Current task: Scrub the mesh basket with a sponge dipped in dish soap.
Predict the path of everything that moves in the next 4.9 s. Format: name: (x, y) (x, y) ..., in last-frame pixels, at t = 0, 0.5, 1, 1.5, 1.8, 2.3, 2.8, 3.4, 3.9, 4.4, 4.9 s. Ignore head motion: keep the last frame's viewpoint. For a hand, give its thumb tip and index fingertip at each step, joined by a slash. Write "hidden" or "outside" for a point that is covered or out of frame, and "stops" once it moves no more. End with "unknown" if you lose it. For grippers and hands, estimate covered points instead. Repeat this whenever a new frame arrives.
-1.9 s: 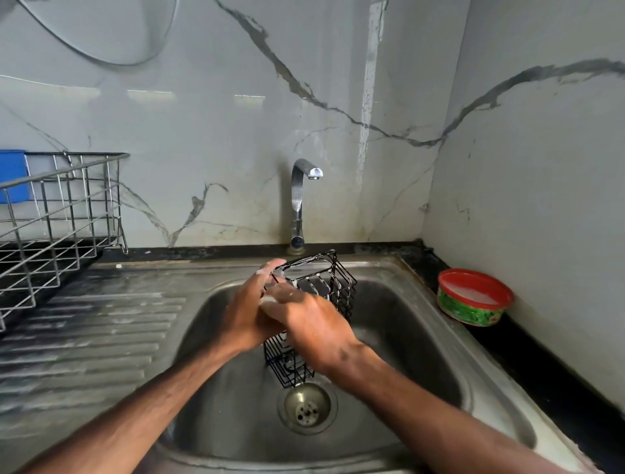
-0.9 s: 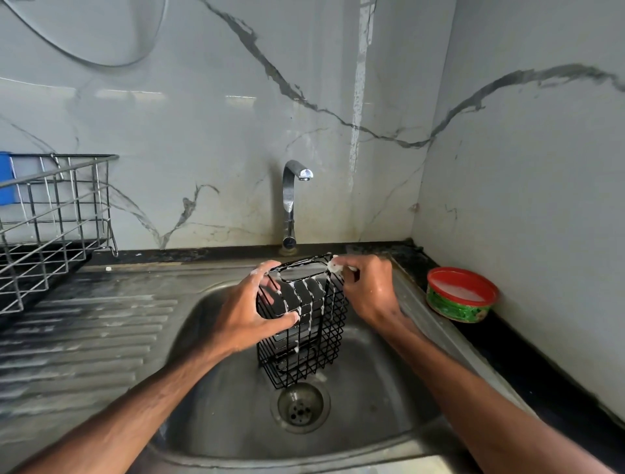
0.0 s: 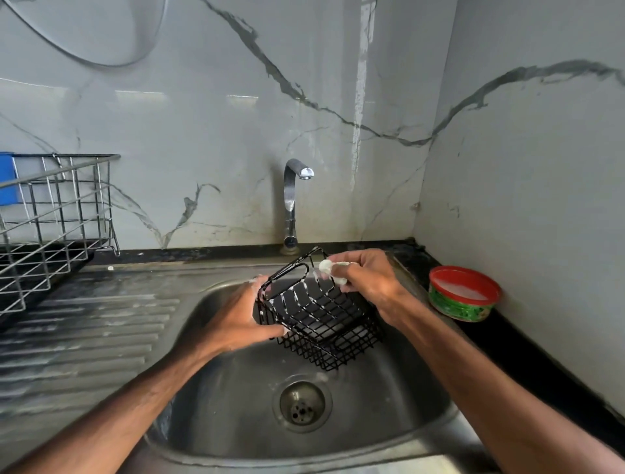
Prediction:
black wire mesh basket: (317, 311) (300, 321) (302, 320) (300, 322) (306, 317) (301, 321) (292, 323) (294, 324) (292, 326) (291, 327) (292, 333)
pale green soapy sponge: (333, 271) (307, 282) (326, 291) (277, 280) (360, 296) (269, 295) (278, 293) (288, 292) (267, 300) (333, 293) (333, 294)
left hand: (287, 324)/(268, 268) (300, 328)/(271, 269) (295, 329)/(269, 257) (292, 332)/(269, 266) (290, 333)/(264, 264) (288, 337)/(259, 279) (279, 333)/(244, 267) (280, 325)/(241, 266) (276, 338)/(234, 273) (273, 338)/(247, 275) (270, 349)/(246, 285)
right hand: (332, 270)/(329, 264) (316, 279)/(304, 268) (338, 295)/(322, 297) (298, 285)/(273, 273) (368, 301)/(359, 296) (287, 311)/(262, 290) (334, 309)/(328, 301) (310, 309)/(285, 286) (284, 322)/(267, 305) (345, 303)/(337, 291) (347, 307)/(338, 298)

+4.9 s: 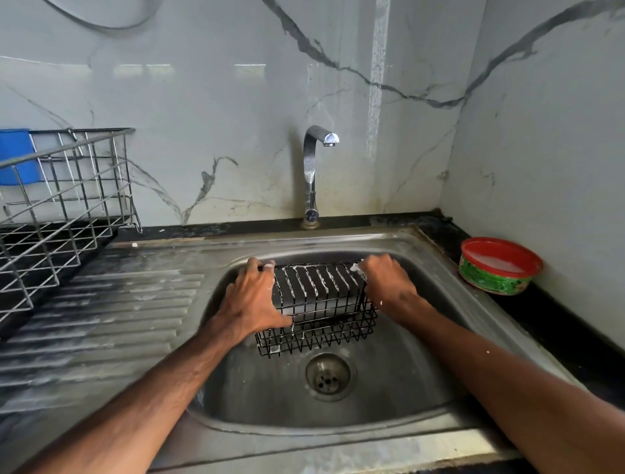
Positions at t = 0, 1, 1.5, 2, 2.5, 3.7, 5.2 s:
pale green soapy sponge: (357, 268) (300, 283) (306, 282) (325, 276) (353, 267) (315, 258) (353, 267)
left hand: (296, 322)/(269, 259) (297, 325)/(269, 263) (298, 323)/(269, 265) (291, 323)/(262, 270) (288, 322)/(259, 271) (297, 296)/(267, 251) (288, 287)/(278, 284)
right hand: (372, 281)/(363, 272) (300, 308)/(277, 294) (327, 300)/(291, 282) (349, 285)/(322, 270) (373, 277)/(357, 265) (332, 264)/(320, 264) (354, 278)/(352, 284)

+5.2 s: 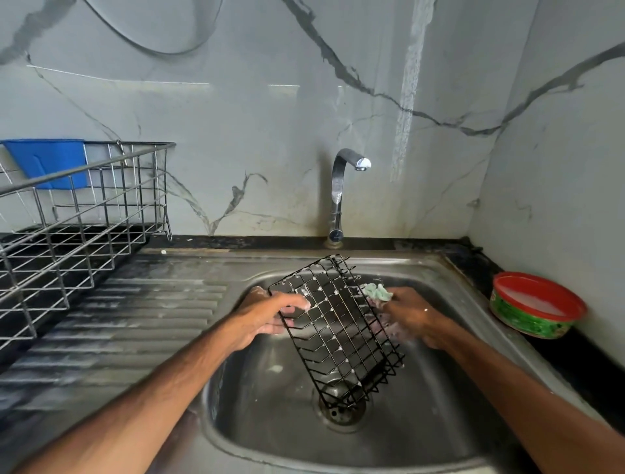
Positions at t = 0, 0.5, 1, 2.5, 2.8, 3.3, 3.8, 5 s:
pale green soapy sponge: (376, 292) (359, 258) (340, 271) (315, 288) (340, 274) (345, 281) (337, 295) (350, 320)
left hand: (310, 308)/(299, 303) (318, 306)/(292, 282) (318, 307)/(292, 275) (315, 289)/(289, 276) (313, 287)/(288, 277) (311, 287)/(289, 278) (311, 288)/(287, 280) (310, 284)/(281, 274)
right hand: (376, 304)/(373, 309) (368, 273)/(360, 273) (337, 286)/(333, 251) (321, 302)/(307, 295) (359, 280)/(343, 273) (365, 292)/(347, 283) (357, 306)/(338, 298) (369, 317)/(353, 319)

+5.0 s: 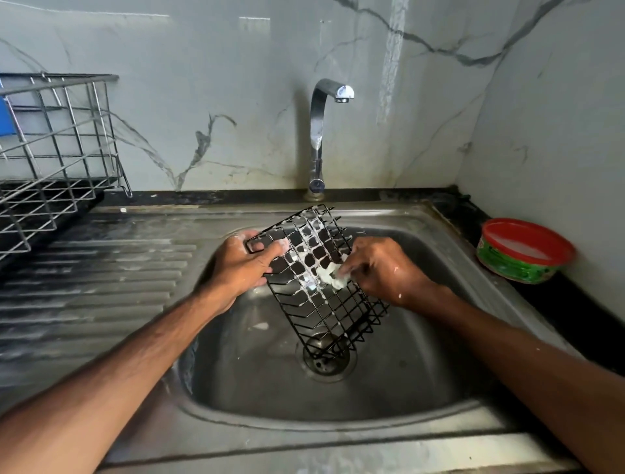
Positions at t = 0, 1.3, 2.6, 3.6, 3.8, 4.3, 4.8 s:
pale green soapy sponge: (333, 275) (334, 272) (330, 310) (344, 338) (347, 336) (362, 324) (358, 283)
right hand: (353, 271)/(335, 274) (350, 256)/(339, 254) (336, 310)/(330, 318) (363, 328)/(365, 335) (370, 339)/(371, 343) (385, 310)/(376, 315) (378, 284)/(372, 281)

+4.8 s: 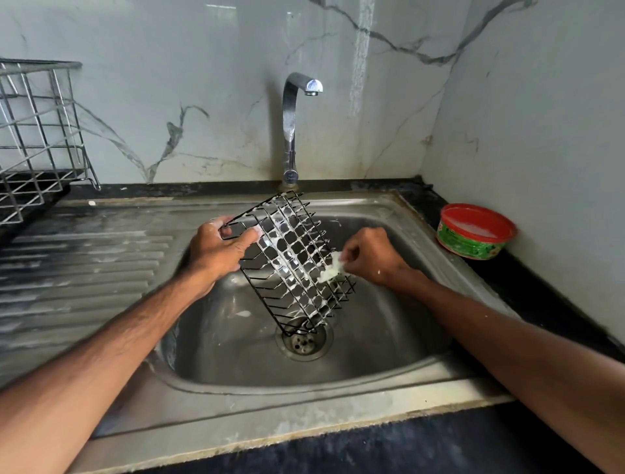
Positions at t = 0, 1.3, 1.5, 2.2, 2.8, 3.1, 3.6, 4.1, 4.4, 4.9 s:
black wire mesh basket: (290, 264) (297, 268) (298, 268) (306, 269) (316, 273) (317, 268) (322, 254) (305, 256) (293, 280) (295, 306)
pale green soapy sponge: (332, 267) (335, 266) (334, 266) (338, 268) (349, 244) (355, 239) (362, 245) (359, 253) (377, 217) (345, 248)
left hand: (258, 228)/(232, 215) (266, 233)/(242, 209) (263, 237)/(243, 210) (257, 255)/(252, 235) (266, 213)/(261, 224) (260, 211)/(263, 215) (289, 249)/(297, 238) (290, 227)/(299, 234) (286, 235)/(295, 250) (292, 270)/(299, 275)
right hand: (350, 267)/(345, 264) (349, 275)/(339, 245) (348, 272)/(336, 253) (351, 263)/(342, 266) (356, 248)/(351, 248) (359, 246)/(351, 242) (364, 255)/(355, 253) (363, 254)/(360, 256) (385, 224)/(371, 205) (353, 257)/(339, 242)

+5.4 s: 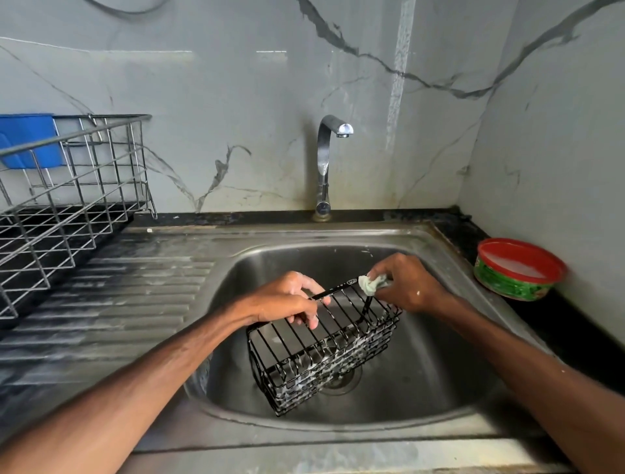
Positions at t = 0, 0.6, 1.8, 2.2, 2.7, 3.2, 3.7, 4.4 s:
black wire mesh basket: (324, 344) (347, 323) (356, 306) (355, 307) (349, 301) (347, 299) (336, 297) (341, 297)
pale green soapy sponge: (371, 284) (397, 275) (360, 254) (320, 258) (390, 266) (391, 266) (354, 259) (314, 265)
left hand: (314, 316)/(326, 304) (284, 295)/(293, 314) (313, 286)/(307, 289) (317, 278)/(302, 273) (306, 276)/(297, 279) (307, 277)/(294, 280) (301, 269)/(283, 272) (301, 266)/(281, 273)
right hand: (377, 292)/(368, 280) (401, 283)/(397, 272) (374, 254)/(361, 264) (346, 276)/(311, 255) (410, 275)/(395, 279) (406, 277)/(395, 274) (368, 273)/(346, 260) (321, 271)/(321, 277)

